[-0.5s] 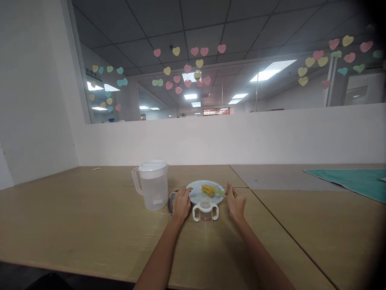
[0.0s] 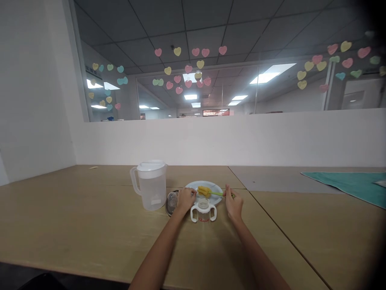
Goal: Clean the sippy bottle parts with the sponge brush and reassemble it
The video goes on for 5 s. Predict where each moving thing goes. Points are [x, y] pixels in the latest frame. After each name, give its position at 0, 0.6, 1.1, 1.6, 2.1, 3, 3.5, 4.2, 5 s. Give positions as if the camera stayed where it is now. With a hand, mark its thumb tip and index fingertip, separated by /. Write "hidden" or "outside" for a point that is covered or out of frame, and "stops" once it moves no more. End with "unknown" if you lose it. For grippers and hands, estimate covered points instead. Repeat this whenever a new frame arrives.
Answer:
yellow sponge brush with green handle: [213, 193] [214, 190] [218, 192] [209, 188] [212, 192] [222, 189] [223, 190] [221, 193] [222, 196]
white screw collar ring: hidden hidden hidden hidden hidden hidden [206, 194] [178, 194] [174, 208]
clear silicone nipple with straw: [195, 193] [193, 186] [182, 191] [177, 190] [176, 199] hidden hidden hidden hidden
left hand: [195, 193]/[196, 194] [193, 187]/[194, 186] [183, 189]/[185, 188] [175, 189]/[176, 186] [176, 199]/[177, 197] [204, 192]/[204, 191] [204, 201]/[209, 199] [182, 196]/[181, 191] [175, 206]/[178, 203]
right hand: [227, 185]/[224, 196] [235, 184]/[228, 194] [231, 185]/[226, 194] [230, 183]/[227, 191] [233, 185]/[230, 193] [242, 186]/[240, 192] [244, 188]/[242, 193] [245, 190]/[244, 196] [245, 192]/[244, 197]

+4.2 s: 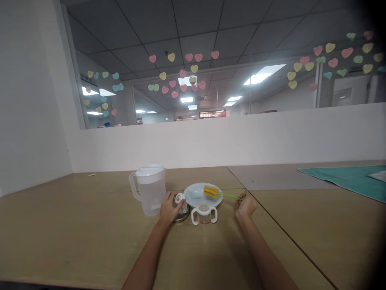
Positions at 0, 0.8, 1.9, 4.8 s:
white screw collar ring: [179, 198] [176, 213] stops
left hand: [183, 200]/[182, 195] [176, 211]/[179, 207] [212, 221]/[199, 196] [155, 164]/[172, 163]

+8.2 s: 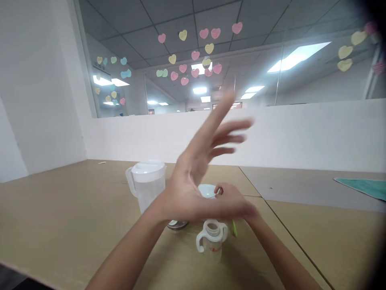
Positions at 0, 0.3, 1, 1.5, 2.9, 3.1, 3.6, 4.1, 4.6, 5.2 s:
clear silicone nipple with straw: hidden hidden [179, 203] [171, 187] [202, 199] [202, 200] [200, 203] [202, 207] stops
thin wire straw brush: [208, 196] [205, 194] [206, 181] [204, 180] [204, 195] [204, 195] [202, 196] [202, 199] [202, 196] [205, 201]
left hand: [205, 176]/[199, 150] [182, 193]/[185, 192] [183, 208]/[183, 213] [173, 197]/[172, 187] [203, 199]/[205, 194] [202, 200]/[204, 201] [200, 205]/[203, 207] stops
right hand: [219, 194]/[215, 194] [201, 186]/[202, 192] [206, 173]/[204, 184] [207, 172]/[205, 182] [201, 190]/[207, 193] [199, 187]/[204, 194] [199, 175]/[209, 202] [196, 180]/[206, 201] [198, 181]/[204, 200] [199, 180]/[211, 201]

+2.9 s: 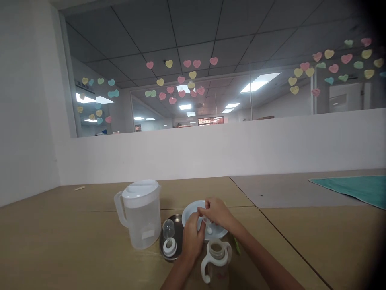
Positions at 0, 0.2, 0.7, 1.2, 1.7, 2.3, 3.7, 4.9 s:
clear silicone nipple with straw: [204, 219] [203, 220] [201, 224] [204, 228] [204, 225] [205, 228] [204, 224] hidden
left hand: [205, 219]/[206, 213] [203, 220]/[205, 220] [202, 226]/[205, 228] [203, 227]/[207, 227] [203, 226]/[207, 227] [203, 227]/[207, 229] [203, 228]/[207, 232] [199, 225]/[205, 226]
right hand: [201, 208]/[209, 212] [199, 205]/[205, 213] [201, 193]/[214, 221] [198, 198]/[210, 221] [199, 199]/[207, 219] [201, 198]/[215, 219] [198, 201]/[212, 225] [195, 217]/[202, 234]

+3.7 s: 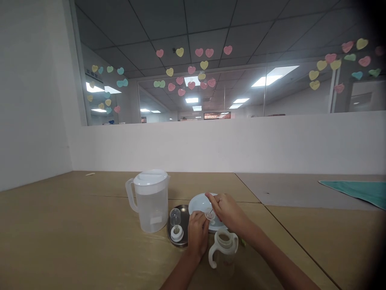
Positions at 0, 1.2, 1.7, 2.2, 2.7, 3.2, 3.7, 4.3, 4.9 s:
white screw collar ring: [177, 233] [177, 233] [177, 233] [177, 233] [177, 233] [177, 233] [180, 236] [182, 226] [190, 216]
clear silicone nipple with straw: [210, 214] hidden [212, 210] [207, 209] [208, 218] [211, 205] [212, 202] [228, 212] [223, 232]
thin wire straw brush: [212, 209] hidden [221, 206] [235, 188] [220, 209] hidden hidden [210, 214] [210, 214]
left hand: [208, 218]/[212, 222] [206, 215]/[211, 216] [213, 213]/[217, 214] [205, 214]/[209, 213] [209, 220]/[210, 222] [203, 218]/[204, 214] [175, 229]/[181, 226] [179, 220]/[179, 222] [184, 217]/[184, 214]
right hand: [207, 192]/[220, 216] [203, 207]/[209, 223] [223, 192]/[244, 211] [251, 174]/[265, 192] [225, 205]/[224, 207] [207, 210]/[205, 210] [211, 201]/[208, 204] [225, 215]/[223, 213] [220, 235]/[220, 220]

